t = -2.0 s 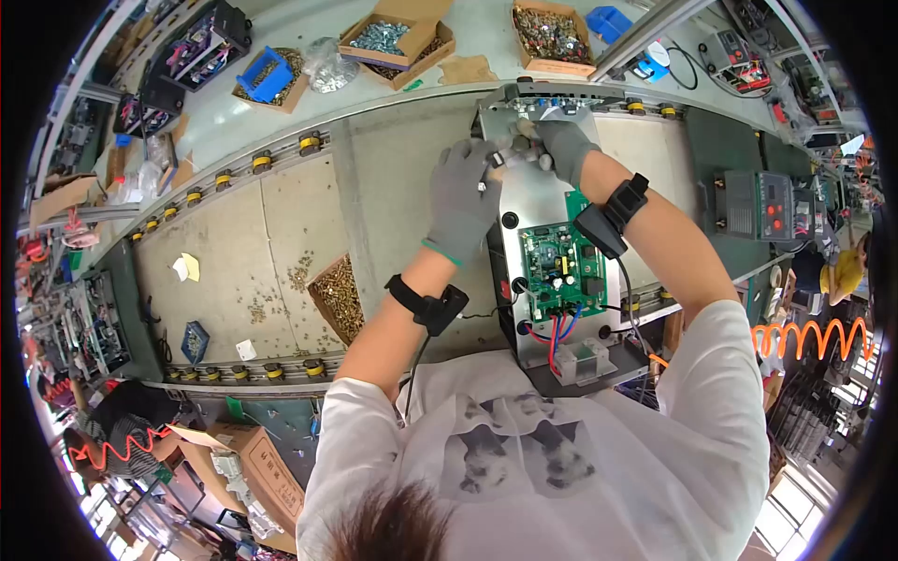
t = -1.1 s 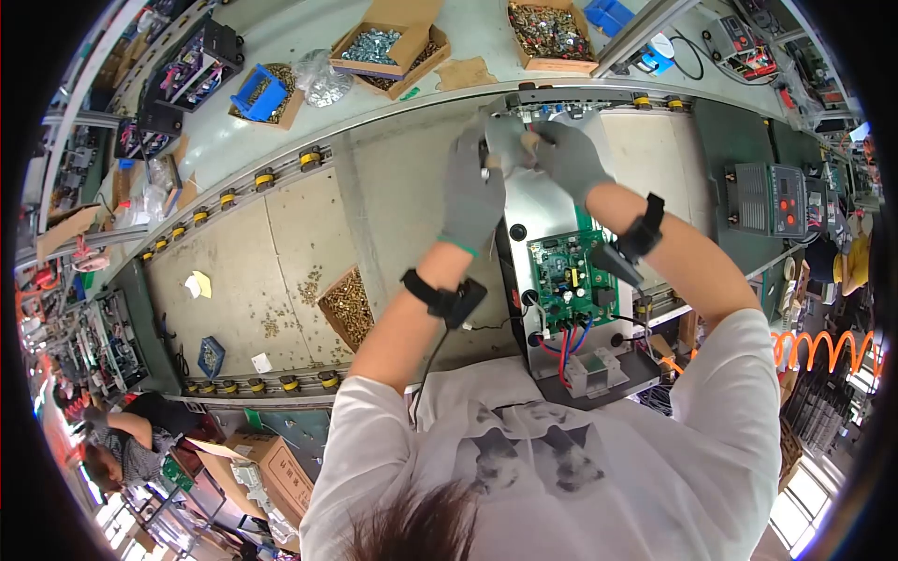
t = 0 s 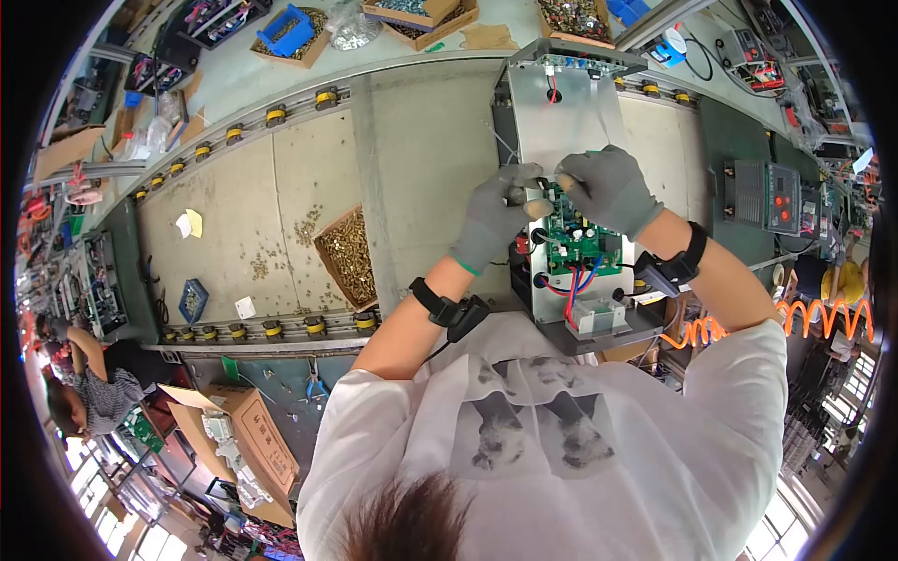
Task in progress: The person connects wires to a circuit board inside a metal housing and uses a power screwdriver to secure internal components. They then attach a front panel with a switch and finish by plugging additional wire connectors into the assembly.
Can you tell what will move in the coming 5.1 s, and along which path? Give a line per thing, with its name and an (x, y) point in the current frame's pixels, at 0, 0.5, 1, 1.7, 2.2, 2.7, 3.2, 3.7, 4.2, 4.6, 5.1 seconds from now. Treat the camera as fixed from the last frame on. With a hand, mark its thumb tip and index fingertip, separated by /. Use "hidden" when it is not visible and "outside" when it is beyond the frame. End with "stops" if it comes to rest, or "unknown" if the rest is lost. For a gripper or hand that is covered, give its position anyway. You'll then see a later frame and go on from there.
gray round cable with white connector: hidden hidden hidden hidden hidden hidden (519, 225) (532, 218) (556, 207) stops
left hand: (546, 200)/(542, 178) (536, 191)/(531, 167) (535, 194)/(543, 190) (508, 185)/(518, 180) (505, 182)/(513, 177) (441, 161)/(464, 142) (467, 166)/(476, 143) (511, 189)/(501, 155) (513, 180)/(511, 151) (525, 178)/(520, 154) (526, 177)/(518, 148)
right hand: (570, 184)/(567, 176) (566, 190)/(556, 174) (576, 191)/(561, 183) (582, 179)/(570, 173) (579, 173)/(570, 171) (543, 244)/(521, 241) (510, 202)/(517, 197) (525, 203)/(526, 198) (548, 172)/(543, 164) (552, 170)/(549, 166) (549, 167)/(553, 171)

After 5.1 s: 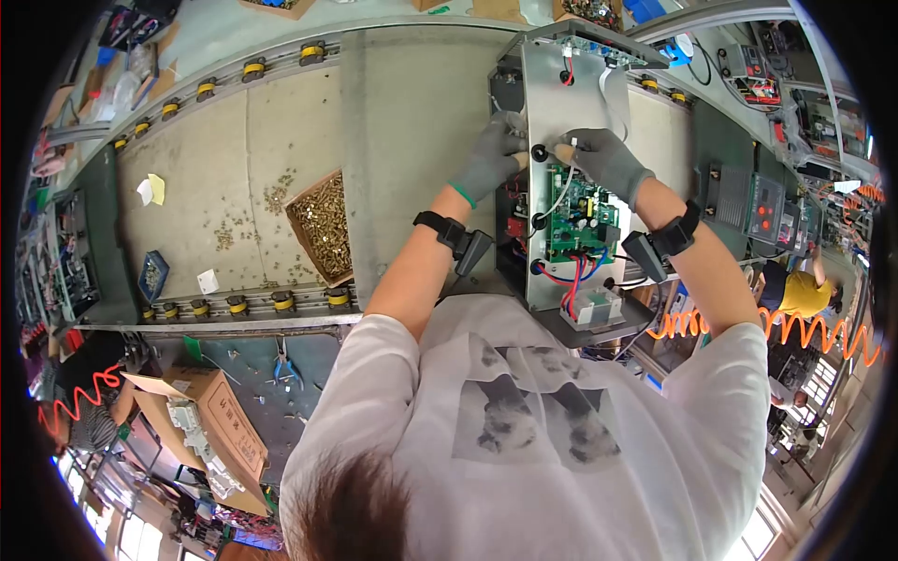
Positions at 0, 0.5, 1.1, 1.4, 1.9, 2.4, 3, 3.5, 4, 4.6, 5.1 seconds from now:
gray ribbon cable: (605, 90) (605, 90) (605, 90) (605, 90) (605, 90) (605, 90) (606, 90) (602, 91) (588, 86) stops
gray round cable with white connector: (564, 191) (561, 192) (566, 197) (566, 197) (547, 199) (567, 187) (532, 217) (537, 191) (538, 198) (548, 206) (548, 206)
thin red wire with white connector: (540, 150) (545, 146) (547, 134) (577, 136) (548, 120) stops
left hand: (530, 157)/(526, 126) (525, 161)/(520, 130) (470, 141)/(465, 116) (477, 171)/(483, 155) (480, 250)/(475, 241) (559, 216)/(558, 193) (535, 211)/(530, 222) (554, 183)/(546, 176) (548, 183)/(540, 173) (515, 181)/(496, 160) (518, 228)/(519, 215)
right hand: (559, 151)/(559, 154) (552, 158)/(551, 150) (556, 119)/(562, 112) (611, 134)/(617, 126) (559, 190)/(547, 178) (580, 185)/(569, 174) (607, 138)/(610, 130) (579, 145)/(565, 130) (582, 145)/(563, 132) (604, 164)/(601, 158) (595, 160)/(596, 148)

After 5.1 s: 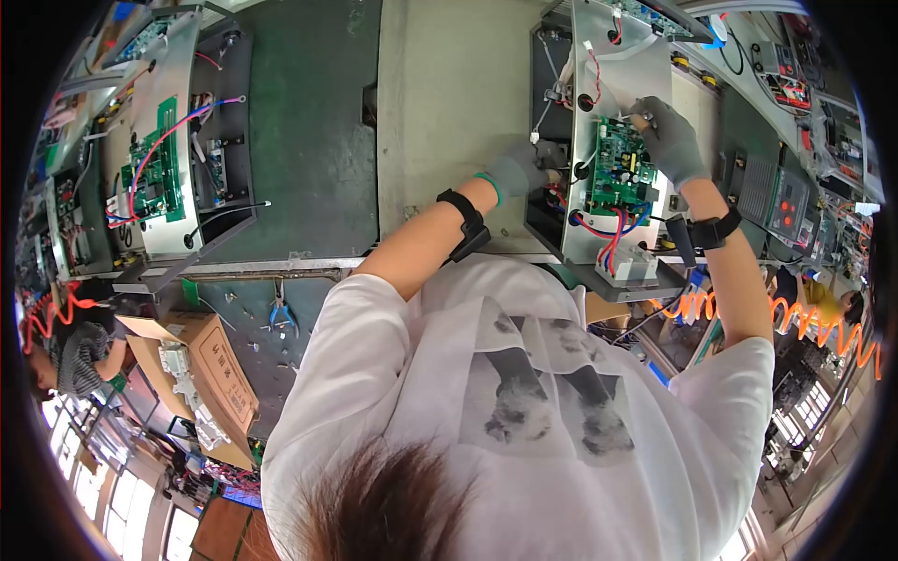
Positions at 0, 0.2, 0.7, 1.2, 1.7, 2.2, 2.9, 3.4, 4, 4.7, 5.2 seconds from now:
left hand: (559, 178)/(561, 166) (557, 170)/(558, 161) (549, 155)/(539, 151) (557, 160)/(563, 150) (639, 126)/(641, 120) (633, 122)/(643, 120) (635, 131)/(639, 129) (635, 129)/(644, 128) (630, 129)/(646, 129) (639, 130)/(649, 127) (636, 127)/(638, 122)
right hand: (638, 119)/(639, 109) (634, 118)/(633, 109) (634, 119)/(631, 109) (648, 126)/(648, 119) (655, 144)/(645, 131) (695, 256)/(704, 234) (695, 260)/(697, 247) stops

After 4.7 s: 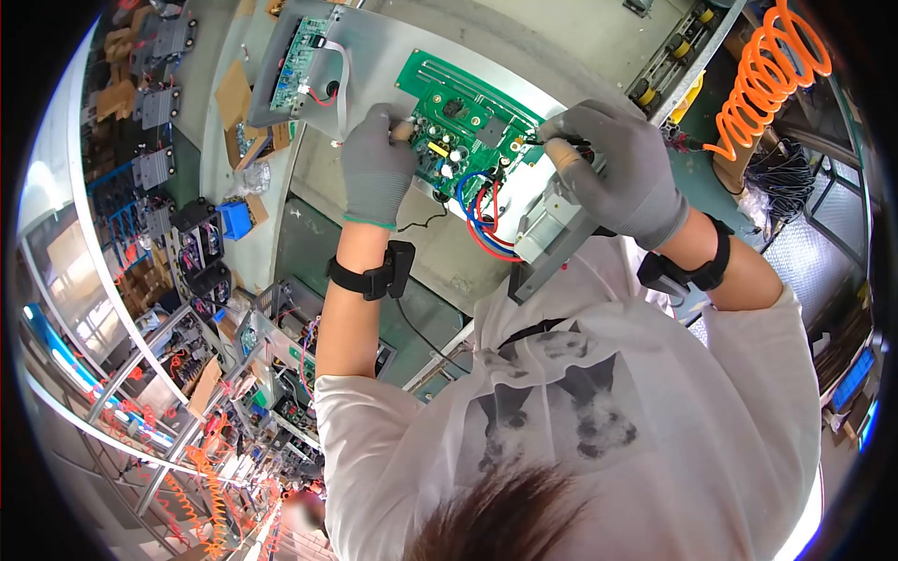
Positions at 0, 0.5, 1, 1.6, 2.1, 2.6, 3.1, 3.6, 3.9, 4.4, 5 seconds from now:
thin red wire with white connector: (346, 149) (346, 149) (346, 149) (346, 149) (359, 161) (367, 152) (369, 156) (380, 152) (375, 149) (384, 139) (386, 145)
thin black wire with white connector: (424, 222) (424, 222) (434, 221) (394, 252) (385, 256) (411, 219) stops
left hand: (402, 124)/(401, 109) (403, 121)/(403, 111) (409, 223)/(408, 210) (395, 256)/(381, 245) (386, 267)/(378, 258) (399, 226)/(403, 217) (398, 236)/(412, 227) stops
right hand: (563, 152)/(559, 140) (562, 150)/(558, 141) (556, 159)/(548, 143) (384, 226)/(380, 204) (361, 159)/(353, 142) (365, 133)/(360, 130) (373, 154)/(390, 150) (393, 167)/(396, 140) (382, 158)/(391, 140) (395, 148)/(386, 123) (401, 155)/(406, 142)

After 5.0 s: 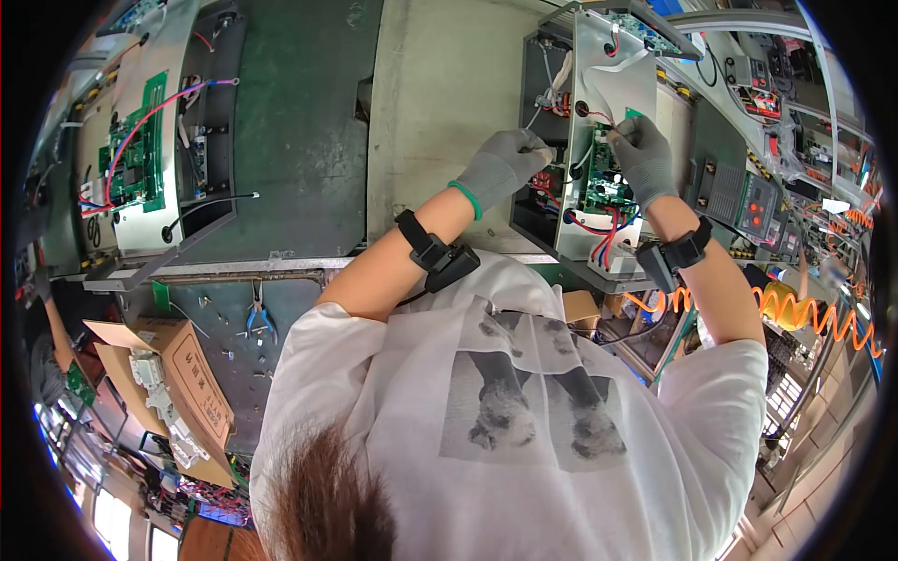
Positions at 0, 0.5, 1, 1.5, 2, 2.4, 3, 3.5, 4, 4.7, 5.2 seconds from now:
thin black wire with white connector: (557, 163) (557, 163) (556, 161) (575, 157) (592, 151) (602, 157) (597, 136) (592, 134) (594, 137) (593, 161) hidden
left hand: (548, 157)/(541, 158) (549, 157)/(541, 159) (549, 153)/(543, 155) (570, 152)/(576, 139) (579, 148)/(582, 142) (591, 154)/(595, 145) (561, 132)/(587, 126) (554, 145)/(583, 129) (558, 147)/(586, 130) (499, 147)/(503, 133) (563, 119)/(559, 114)
right hand: (610, 137)/(618, 139) (611, 136)/(621, 139) (607, 135)/(612, 133) (570, 182)/(568, 165) (602, 160)/(606, 150) (610, 169)/(596, 158) (618, 137)/(623, 137) (612, 136)/(619, 135) (606, 133)/(614, 133) (690, 176)/(691, 147) (595, 291)/(610, 281)

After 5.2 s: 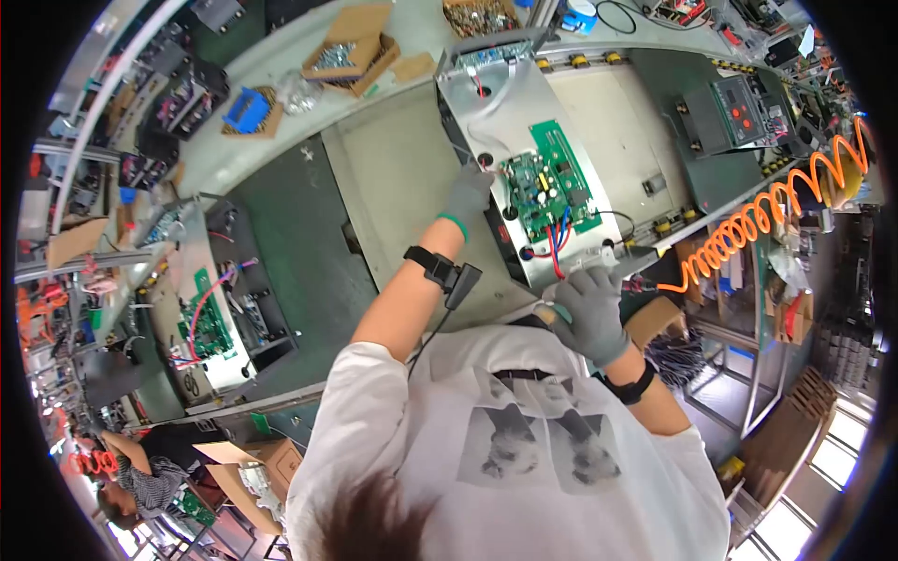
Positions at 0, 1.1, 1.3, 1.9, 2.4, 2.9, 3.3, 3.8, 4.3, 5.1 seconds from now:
metal housing with circuit board: (533, 168) (485, 216) (482, 217) (491, 213) (536, 190) stops
pneumatic screwdriver with orange hose: (636, 285) (636, 285) (636, 285) (636, 285) (636, 285) (636, 285) (636, 285) (636, 285) (636, 285) (754, 264)
gray-green work pallet: (407, 182) (407, 182) (407, 182) (460, 140) (506, 132) (494, 155) (499, 133) stops
left hand: (490, 173)/(489, 170) (488, 159)/(498, 161) (428, 191)/(422, 178) (378, 240)/(365, 231) (459, 245)/(419, 233) (398, 303)/(392, 291) (399, 279)/(385, 264) (399, 288)/(391, 277) (386, 277)/(382, 273) (571, 237)/(564, 234)
right hand: (549, 310)/(557, 296) (574, 125)/(569, 122) (585, 135)/(586, 117) (605, 229)/(613, 215) (643, 184)/(649, 167) (647, 180)/(655, 165) (647, 183)/(655, 167) (655, 192)/(670, 176) (629, 301)/(649, 294) (779, 265)/(767, 229)

